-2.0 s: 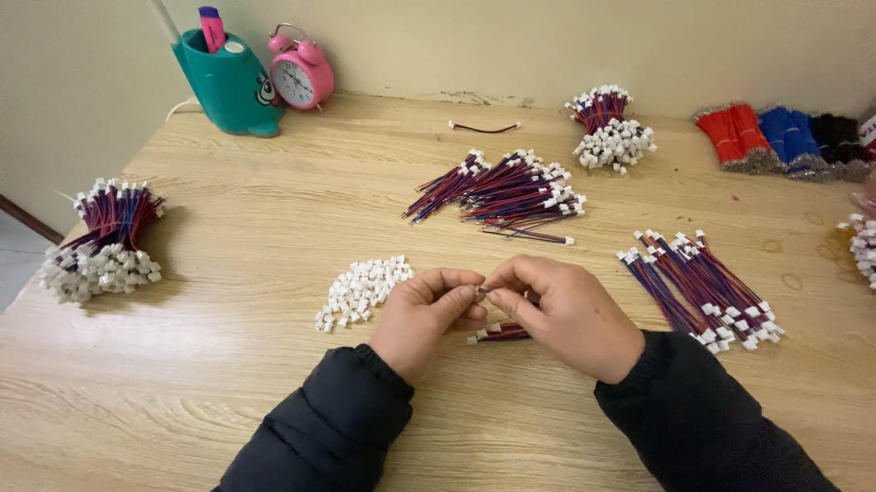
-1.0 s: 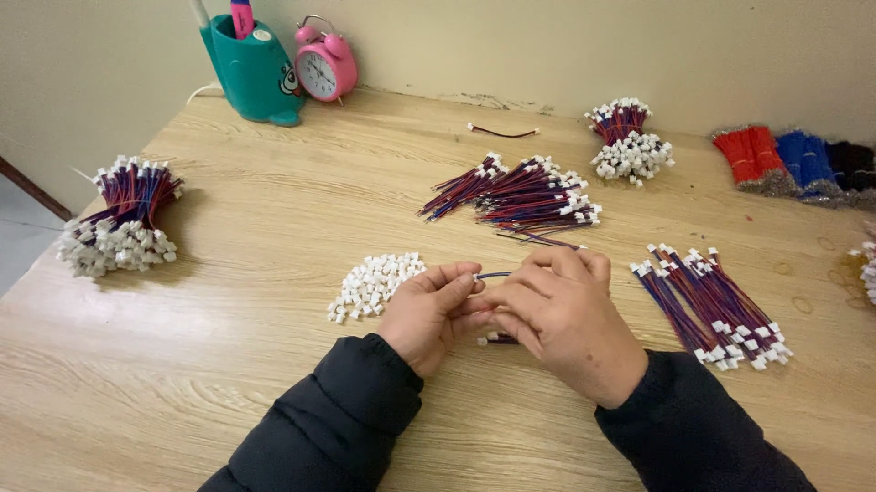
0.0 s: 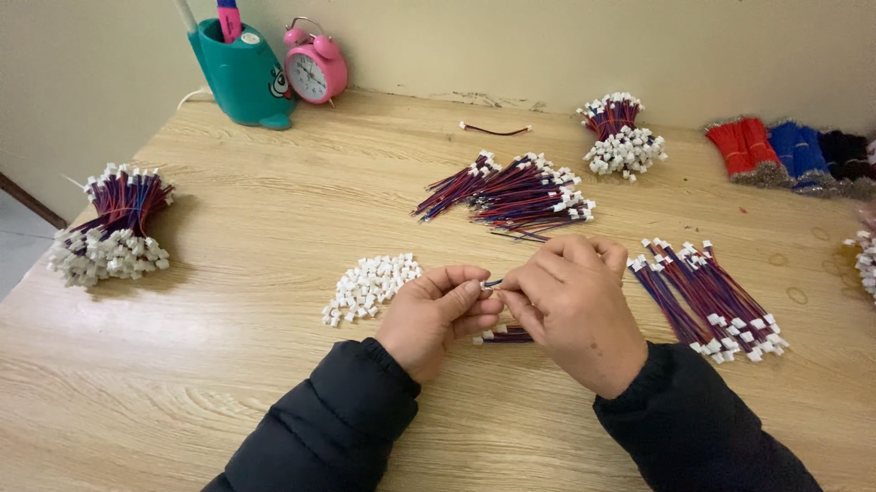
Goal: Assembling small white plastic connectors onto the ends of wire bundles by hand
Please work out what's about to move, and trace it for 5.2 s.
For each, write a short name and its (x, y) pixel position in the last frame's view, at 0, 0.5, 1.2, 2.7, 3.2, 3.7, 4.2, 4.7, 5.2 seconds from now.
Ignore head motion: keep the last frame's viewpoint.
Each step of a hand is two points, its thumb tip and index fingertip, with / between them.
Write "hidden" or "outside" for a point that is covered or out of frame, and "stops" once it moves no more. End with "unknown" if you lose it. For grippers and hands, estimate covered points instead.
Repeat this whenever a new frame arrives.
red and blue wire pair with white plug: (502, 282) (505, 282) (503, 290) (527, 323) stops
red and blue wire pair with white plug: (524, 235) (524, 235) (524, 235) (540, 238) (525, 285) (523, 281) (537, 278) stops
small white plastic connector: (482, 284) (484, 286) (487, 291) hidden hidden (476, 323) stops
left hand: (476, 284)/(485, 276) (479, 286)/(488, 278) (482, 290)/(488, 282) (496, 288)/(497, 254) (505, 298)/(519, 289) (485, 290)/(492, 293) (483, 288)/(488, 292) (482, 283)/(483, 301) (483, 283)/(485, 299)
right hand: (504, 292)/(508, 294) (508, 288)/(512, 296) (496, 290)/(502, 299) (555, 259)/(559, 255) (524, 294)/(529, 286) (546, 268)/(543, 251) (578, 243)/(569, 238) (602, 241)/(576, 257) (590, 255)/(584, 263)

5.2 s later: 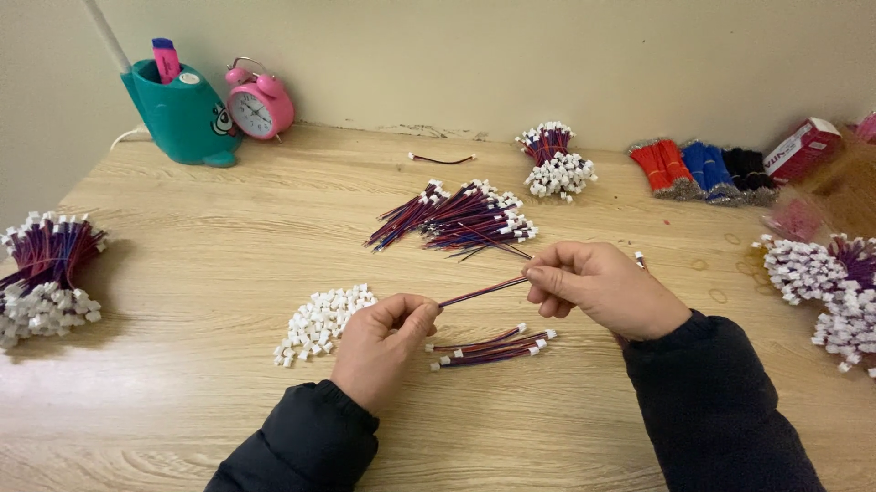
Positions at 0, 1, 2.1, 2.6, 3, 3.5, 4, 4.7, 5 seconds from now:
red and blue wire pair with white plug: (480, 292) (459, 308) (466, 305) (467, 312) (465, 315) (460, 320) stops
left hand: (433, 308)/(437, 323) (442, 310)/(443, 304) (407, 296)/(412, 288) (401, 329)/(395, 325) (404, 307)/(400, 304) (439, 317)/(441, 310) (438, 317)/(440, 324) (425, 308)/(432, 301) (424, 309)/(439, 301)
right hand: (531, 273)/(526, 281) (468, 305)/(464, 313) (466, 297)/(460, 300) (465, 311)/(461, 314) (463, 313)/(459, 317) (459, 318)/(458, 322) (457, 321)/(463, 329) (453, 325)/(459, 335) (457, 317)/(463, 329)

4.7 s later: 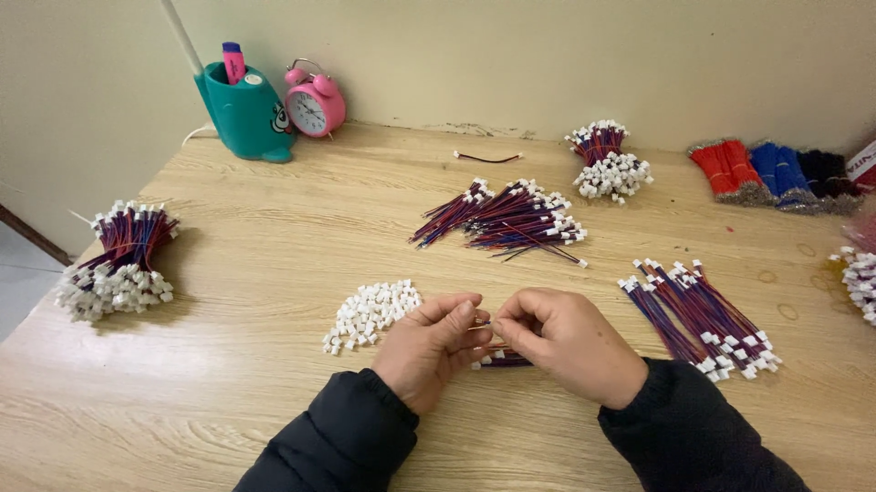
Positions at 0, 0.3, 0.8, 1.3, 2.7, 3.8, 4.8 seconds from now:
right hand: (497, 326)/(503, 336) (501, 318)/(507, 330) (501, 321)/(505, 334) (501, 322)/(504, 334) (499, 320)/(507, 331) (483, 325)/(484, 327) (492, 314)/(503, 319)

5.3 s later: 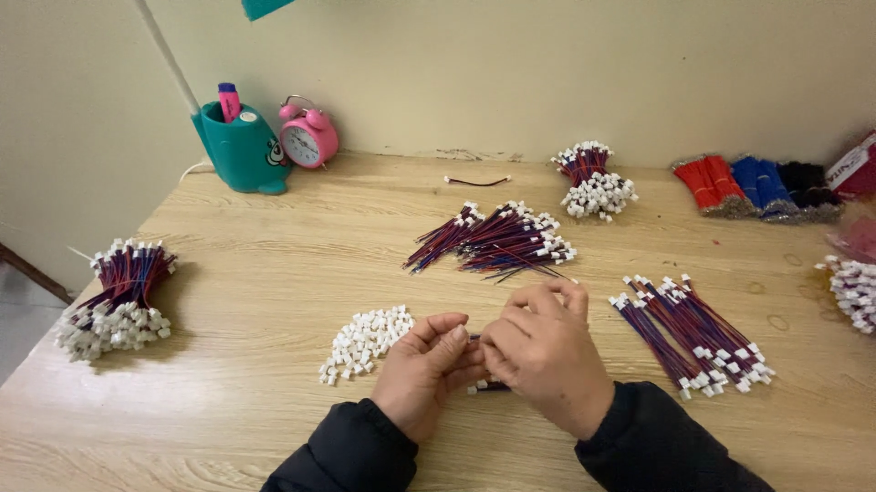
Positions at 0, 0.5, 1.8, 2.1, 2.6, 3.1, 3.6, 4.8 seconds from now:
red and blue wire pair with white plug: (482, 338) (480, 339) (512, 365) (512, 365) hidden hidden hidden hidden
red and blue wire pair with white plug: (541, 268) (541, 268) (544, 255) (546, 244) (477, 328) (497, 316) (496, 322) (502, 339)
left hand: (462, 335)/(461, 324) (465, 337)/(464, 328) (520, 406)/(497, 351) (496, 376)/(505, 368) (483, 340)/(469, 296) (462, 329)/(467, 339) (476, 328)/(475, 299) (474, 348)/(477, 359)
right hand: (488, 332)/(494, 349) (480, 337)/(488, 350) (578, 271)/(585, 268) (574, 258)/(576, 245) (502, 327)/(499, 321) (535, 312)/(527, 302) (527, 317)/(518, 304) (501, 338)/(503, 311)

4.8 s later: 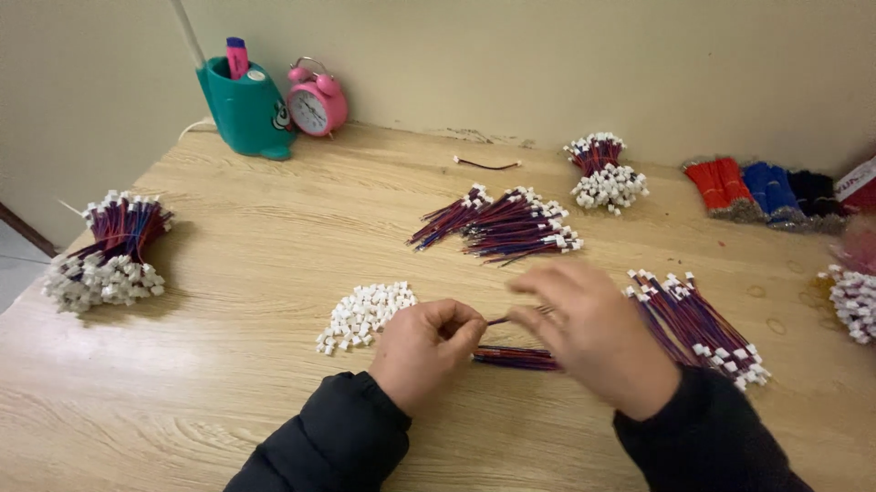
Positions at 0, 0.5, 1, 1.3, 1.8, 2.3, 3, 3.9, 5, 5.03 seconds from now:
red and blue wire pair with white plug: (509, 317) (505, 307) (498, 315) (501, 307) (491, 315) (501, 319) (502, 322) (495, 331) (500, 325) (501, 325)
small white plastic connector: hidden hidden hidden hidden hidden hidden (468, 306) (483, 327) (479, 320) (480, 320)
left hand: (477, 326)/(479, 338) (471, 307)/(478, 313) (479, 315)/(479, 324) (477, 310)/(475, 324) (470, 313)/(475, 309) (429, 315)/(423, 300) (465, 302)/(470, 299) (480, 319)/(481, 321) (472, 319)/(479, 311) (472, 319)/(479, 310)
right hand: (508, 316)/(512, 290) (512, 307)/(515, 316) (504, 315)/(511, 325) (506, 305)/(503, 298) (495, 313)/(492, 313) (503, 315)/(497, 318) (502, 318)/(498, 319) (498, 325)/(496, 330) (500, 324)/(504, 330) (500, 325)/(504, 331)

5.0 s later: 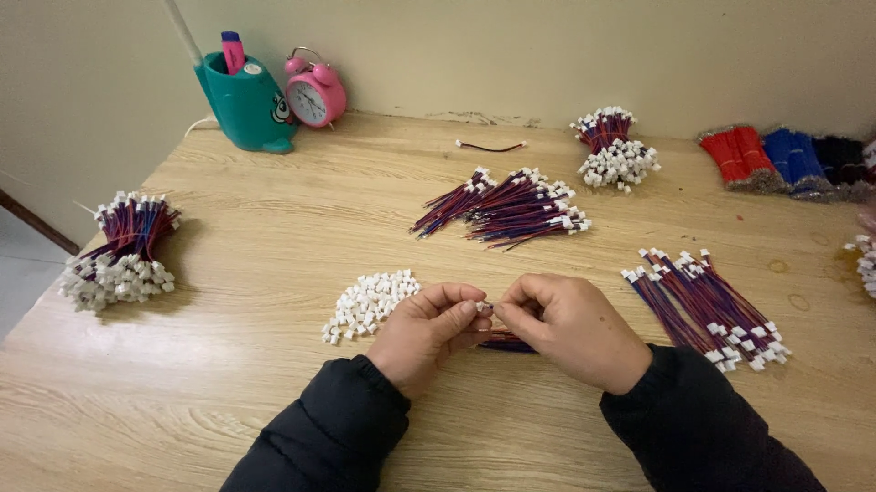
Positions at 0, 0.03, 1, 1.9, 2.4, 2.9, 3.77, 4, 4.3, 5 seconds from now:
red and blue wire pair with white plug: (501, 310) (501, 311) (499, 313) (499, 315) (496, 315) (504, 309) (499, 303) (498, 306) (495, 308) (527, 322)
right hand: (500, 310)/(505, 315) (501, 310)/(505, 316) (502, 310)/(505, 320) (500, 312)/(503, 324) (498, 313)/(502, 322) (491, 312)/(486, 311) (497, 306)/(506, 316) (493, 306)/(505, 316) (486, 304)/(491, 314) (565, 223)/(558, 212)

